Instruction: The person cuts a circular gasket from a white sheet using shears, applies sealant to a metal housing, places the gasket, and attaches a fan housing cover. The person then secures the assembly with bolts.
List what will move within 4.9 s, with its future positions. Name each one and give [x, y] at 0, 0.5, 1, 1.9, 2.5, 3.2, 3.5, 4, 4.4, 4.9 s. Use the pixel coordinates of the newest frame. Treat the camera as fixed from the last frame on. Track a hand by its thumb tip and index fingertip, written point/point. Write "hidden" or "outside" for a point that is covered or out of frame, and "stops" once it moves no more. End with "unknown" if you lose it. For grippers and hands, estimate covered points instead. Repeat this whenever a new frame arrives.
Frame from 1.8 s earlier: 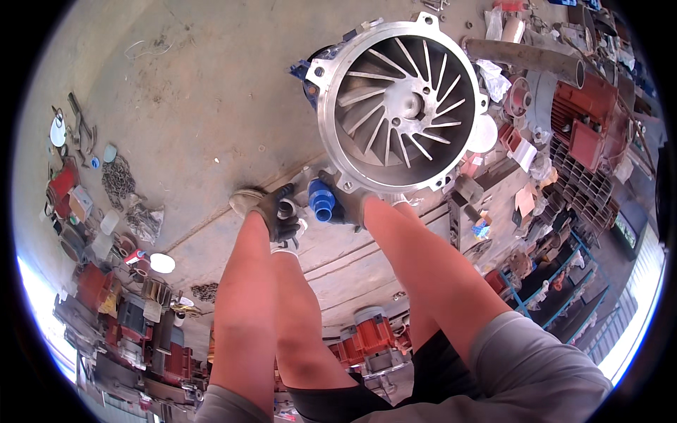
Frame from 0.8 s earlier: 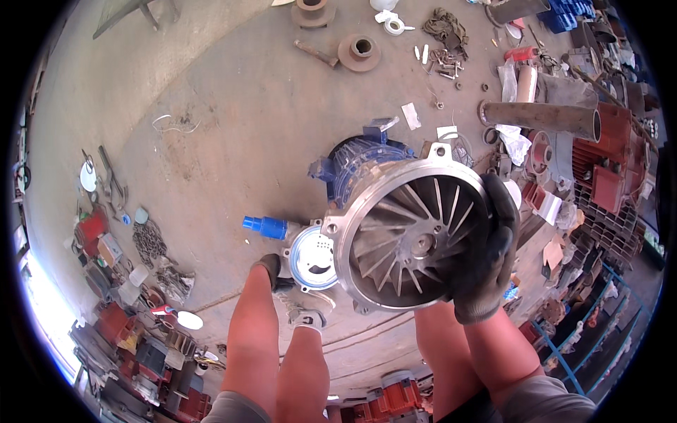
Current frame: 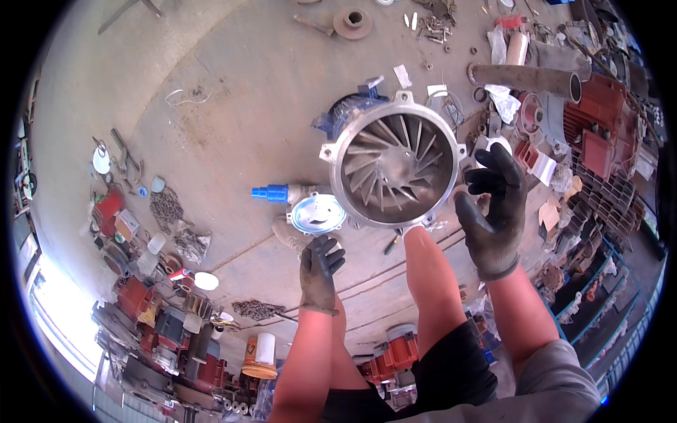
silver pump cover with blue nozzle: [317, 214] [317, 214] [317, 214] [317, 214] [310, 251] [360, 217] [365, 216] [325, 217] [340, 232] [422, 324]
left hand: [313, 243]/[323, 237] [328, 239]/[338, 233] [325, 227]/[318, 218] [252, 183]/[248, 163] [355, 256]/[336, 241] [368, 273]/[351, 264] [331, 261]/[319, 264] [309, 260]/[334, 258] [344, 297]/[338, 258] [377, 314]/[361, 288]
right hand: [460, 200]/[497, 147] [437, 234]/[470, 201] [370, 274]/[375, 257] [333, 261]/[335, 252] [350, 240]/[361, 247] [343, 245]/[362, 243] [352, 238]/[360, 241] [315, 289]/[331, 281] [361, 351]/[352, 309] [412, 312]/[410, 292]

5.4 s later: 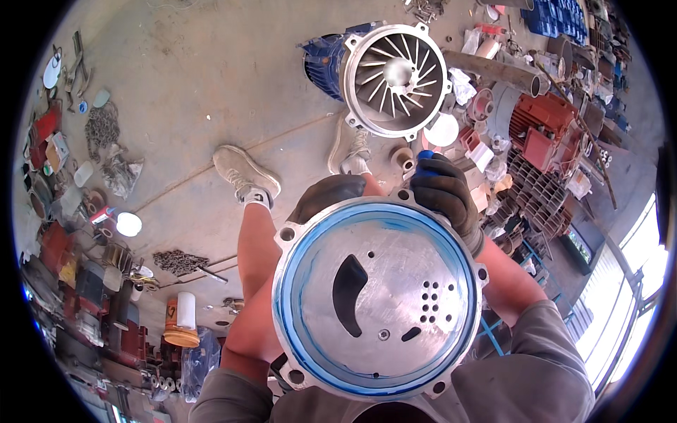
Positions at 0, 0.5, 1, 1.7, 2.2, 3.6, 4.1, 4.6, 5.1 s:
silver pump cover with blue nozzle: [378, 298] [398, 244] [397, 131] [393, 105] [387, 105] [386, 96] [382, 92] [379, 93] [384, 84]
left hand: [359, 239]/[356, 209] [371, 225]/[375, 200] [403, 196]/[394, 174] [419, 175]/[394, 151] [417, 176]/[387, 153] [322, 60]/[339, 39] [322, 51]/[334, 38] [313, 54]/[319, 26] [346, 23]/[328, 64]
right hand: [409, 225]/[417, 193] [413, 224]/[405, 198] [431, 191]/[425, 161] [441, 169]/[427, 144] [441, 166]/[430, 146] [442, 110]/[432, 86] [442, 102]/[434, 85] [446, 103]/[440, 82] [420, 49]/[426, 54]

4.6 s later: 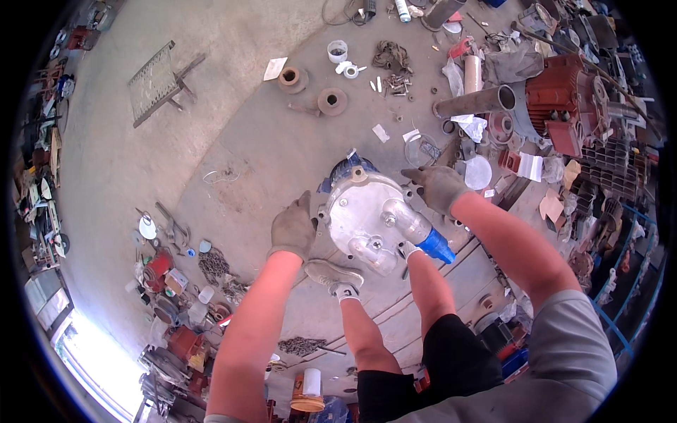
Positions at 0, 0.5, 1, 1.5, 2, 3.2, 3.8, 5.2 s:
left hand: [311, 218]/[306, 196] [310, 202]/[326, 214] [311, 207]/[327, 221] [311, 204]/[329, 213] [252, 204]/[269, 191] [247, 200]/[259, 188] stops
right hand: [417, 193]/[409, 176] [360, 187]/[378, 172] [360, 191]/[375, 171] [356, 188]/[373, 167] [407, 121]/[427, 101] [413, 88]/[408, 87] [394, 84]/[396, 80] [384, 76]/[388, 74]

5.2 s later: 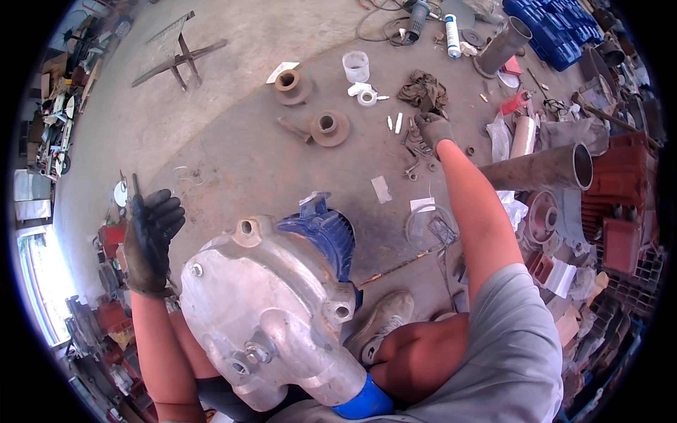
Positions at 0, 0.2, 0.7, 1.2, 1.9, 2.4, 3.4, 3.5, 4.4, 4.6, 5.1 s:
steel hex bolt: hidden hidden hidden [67, 255] [255, 230] [240, 233] stops
steel hex bolt: hidden hidden hidden hidden [148, 257] [157, 254] [176, 278] stops
steel hex bolt: hidden hidden hidden hidden hidden hidden [196, 309] [202, 331] [217, 345] [221, 348] [209, 361]
left hand: [136, 197]/[167, 194] [131, 206]/[162, 202] [118, 197]/[149, 186] [136, 283]/[101, 174] [162, 255]/[179, 233] [171, 252]/[187, 233] [191, 318]/[203, 297] [195, 341]/[209, 321] [236, 344]/[219, 331] [233, 365]/[208, 323] outside/[188, 382]
right hand: [412, 115]/[419, 115] [408, 126]/[417, 126] [416, 86]/[419, 97] [90, 267]/[59, 235] [280, 237]/[299, 219] [349, 248]/[400, 189] [358, 315]/[388, 287] [350, 308]/[388, 279] outside outside outside

